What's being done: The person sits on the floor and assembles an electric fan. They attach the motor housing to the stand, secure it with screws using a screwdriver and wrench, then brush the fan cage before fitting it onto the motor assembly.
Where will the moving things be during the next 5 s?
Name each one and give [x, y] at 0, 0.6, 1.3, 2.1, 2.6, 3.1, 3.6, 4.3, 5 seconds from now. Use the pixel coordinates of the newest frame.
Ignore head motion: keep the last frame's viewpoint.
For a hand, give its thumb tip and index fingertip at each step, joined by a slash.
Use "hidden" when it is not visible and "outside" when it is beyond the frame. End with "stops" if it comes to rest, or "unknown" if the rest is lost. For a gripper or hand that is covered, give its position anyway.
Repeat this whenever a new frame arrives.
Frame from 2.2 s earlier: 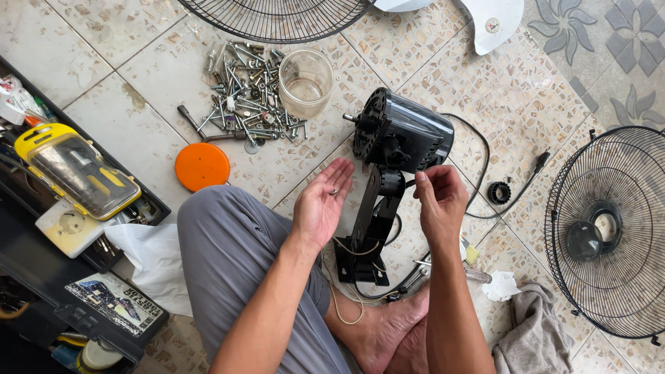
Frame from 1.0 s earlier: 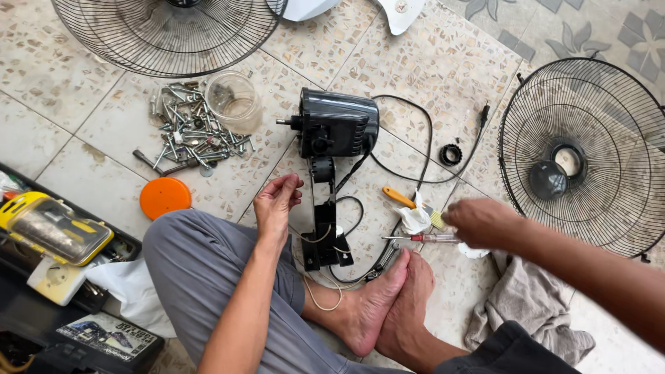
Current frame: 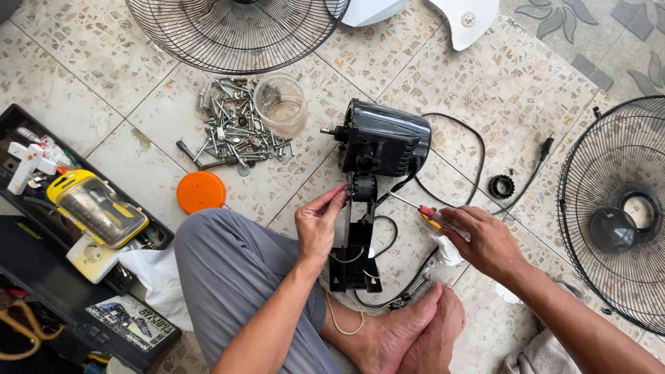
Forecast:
screwdriver with clear and red handle: [427, 212] [424, 207] [449, 198] [434, 195] [434, 194] [431, 193] [430, 194] stops
left hand: [343, 196]/[342, 185] [359, 209]/[349, 187] stops
right hand: [444, 232]/[444, 214] [439, 224]/[437, 206] [458, 211]/[450, 188] [469, 191]/[460, 188] [469, 196]/[464, 189] [463, 181]/[457, 196] [456, 185]/[459, 204] [453, 192]/[450, 217] [457, 187]/[456, 212]

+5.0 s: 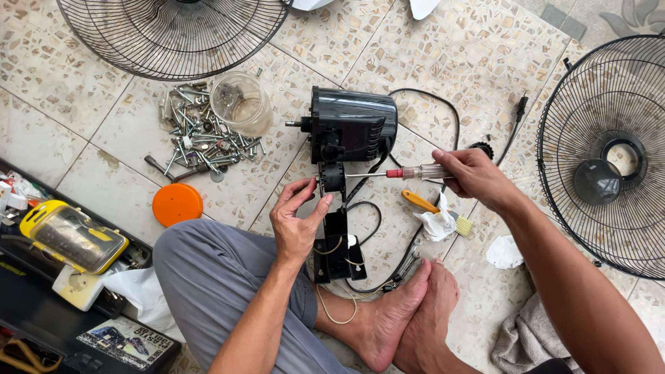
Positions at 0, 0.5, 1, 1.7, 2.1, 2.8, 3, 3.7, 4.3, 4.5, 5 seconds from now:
screwdriver with clear and red handle: [398, 173] [399, 172] [398, 172] [397, 174] [395, 177] [398, 182] [393, 173] [387, 199] [391, 196] [391, 189] [391, 199]
left hand: [330, 197]/[316, 178] [324, 197]/[317, 178] [317, 191]/[315, 176] [317, 196]/[339, 192] [307, 184]/[343, 201] [308, 173]/[340, 210] [302, 170]/[334, 207] [304, 171]/[329, 210] [308, 179]/[333, 216] [306, 183]/[333, 215] [303, 189]/[336, 218]
right hand: [434, 155]/[439, 180] [435, 161]/[434, 176] [430, 170]/[431, 174] [429, 158]/[426, 179] [428, 177]/[423, 168] [429, 181]/[425, 178] [420, 185]/[418, 167] [399, 197]/[394, 214] [403, 197]/[400, 215] [403, 199]/[407, 183] [405, 211]/[406, 201]

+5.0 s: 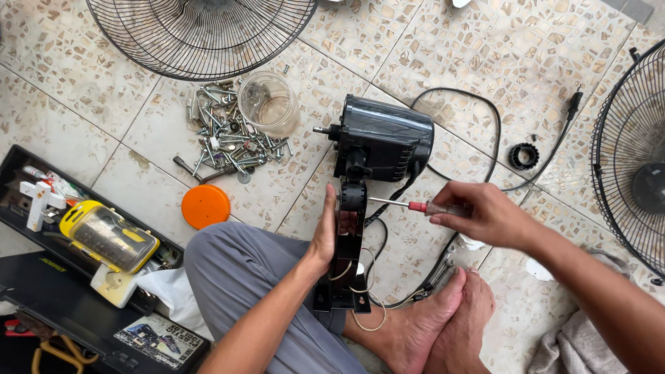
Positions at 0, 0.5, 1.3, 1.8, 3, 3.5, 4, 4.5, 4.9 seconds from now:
left hand: [326, 191]/[360, 221] [330, 198]/[362, 216] [340, 201]/[341, 196] stops
right hand: [435, 221]/[437, 209] [438, 225]/[439, 215] [439, 221]/[441, 204] [440, 217]/[442, 198] [430, 222]/[438, 222] [429, 224]/[434, 213] [428, 222]/[447, 210] [423, 219]/[441, 208] [420, 227]/[448, 227]

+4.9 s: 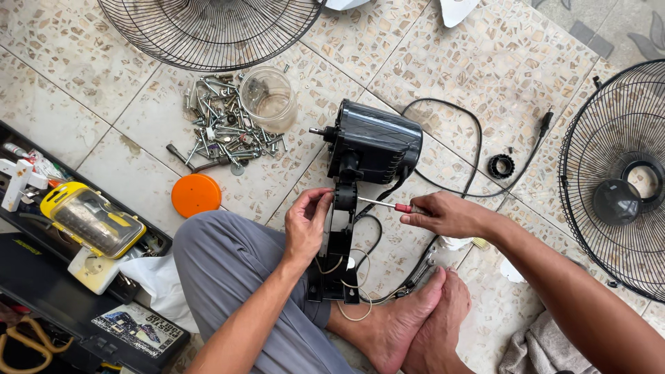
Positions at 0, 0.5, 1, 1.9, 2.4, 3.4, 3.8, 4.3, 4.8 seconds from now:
screwdriver with clear and red handle: [405, 209] [433, 141] [398, 163] [400, 174] [419, 129] [488, 238] [505, 222] [464, 215] [424, 189]
left hand: [328, 195]/[331, 189] [406, 232]/[367, 205] [377, 209]/[365, 196] [375, 199]/[375, 187] [347, 184]/[354, 172] [440, 272]/[435, 263] [442, 269]/[435, 263] [234, 174]/[238, 186] [324, 195]/[305, 171]
right hand: [403, 221]/[428, 223] [401, 172]/[432, 131] [383, 169]/[414, 162] [384, 186]/[406, 178] [389, 140]/[407, 141] [477, 245]/[494, 244] [491, 228]/[506, 223] [449, 219]/[468, 221] [395, 193]/[414, 154]

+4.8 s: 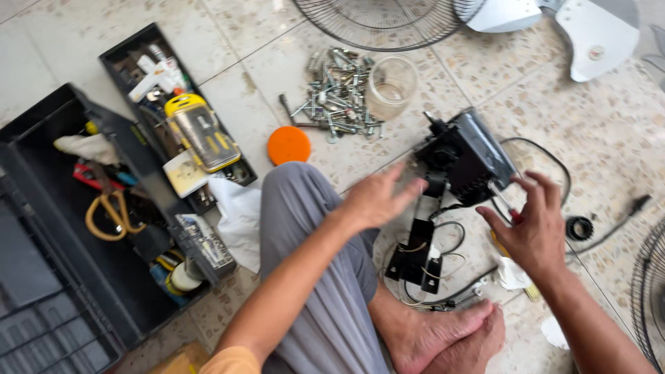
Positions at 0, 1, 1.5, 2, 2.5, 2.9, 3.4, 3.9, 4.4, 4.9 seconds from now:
black fan motor housing with mounting bracket: [459, 168] [486, 182] [485, 189] [488, 184] stops
screwdriver with clear and red handle: [514, 215] [545, 214] [543, 213] [548, 215] [571, 221] [529, 234] [515, 225] [511, 229] [506, 237] [517, 239]
Y-shaped socket wrench: [294, 124] [294, 124] [270, 104] [398, 171] [410, 180] [413, 180] [410, 178] [411, 178] [411, 178] [417, 173]
round orange plastic lid: [289, 146] [301, 155] [281, 139] stops
left hand: [421, 186]/[401, 162] [307, 132]/[288, 126] [278, 109]/[279, 101] [428, 183]/[421, 183] [435, 195]/[430, 191] [436, 199]/[435, 185] [428, 197]/[420, 188] [427, 198]/[415, 190] [426, 174]/[411, 191] [427, 164]/[410, 183]
right hand: [483, 210]/[515, 180] [502, 213]/[537, 172] [501, 220]/[536, 181] [508, 219]/[544, 182] [553, 232]/[560, 204] [543, 243]/[544, 227] [561, 251]/[539, 215] [529, 231]/[529, 236] [523, 251]/[536, 238] [525, 246]/[543, 247]

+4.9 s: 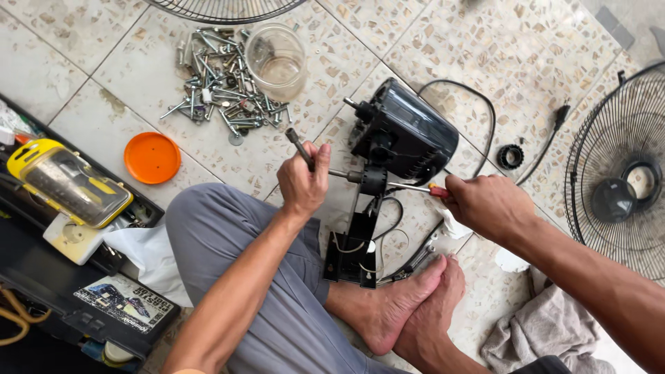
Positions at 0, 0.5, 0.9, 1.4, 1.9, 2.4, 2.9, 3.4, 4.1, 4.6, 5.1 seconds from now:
black fan motor housing with mounting bracket: [400, 143] [400, 143] [400, 143] [400, 143] [402, 158] [453, 146] [445, 142] [466, 160] [425, 146] [402, 45] [428, 56]
screwdriver with clear and red handle: [437, 191] [431, 201] [443, 205] [439, 241] stops
Y-shaped socket wrench: [314, 166] [308, 163] [282, 150] [299, 162] [307, 154] stops
left hand: [326, 146]/[317, 169] [319, 144]/[323, 156] [289, 133]/[296, 141] [301, 158]/[274, 137] [364, 208]/[349, 132] [442, 126]/[425, 71] [457, 143]/[429, 85] [448, 162]/[446, 112] [413, 171]/[383, 91] [407, 101]/[343, 2] [416, 111]/[395, 2]
right hand: [443, 202]/[460, 197] [433, 206]/[452, 204] [437, 212]/[458, 210] [371, 256]/[386, 217] [364, 256]/[378, 218] [451, 239]/[461, 188] [477, 243]/[479, 187] [547, 235]/[553, 214] [515, 281]/[520, 197] [408, 195]/[428, 147] [408, 191]/[422, 164]

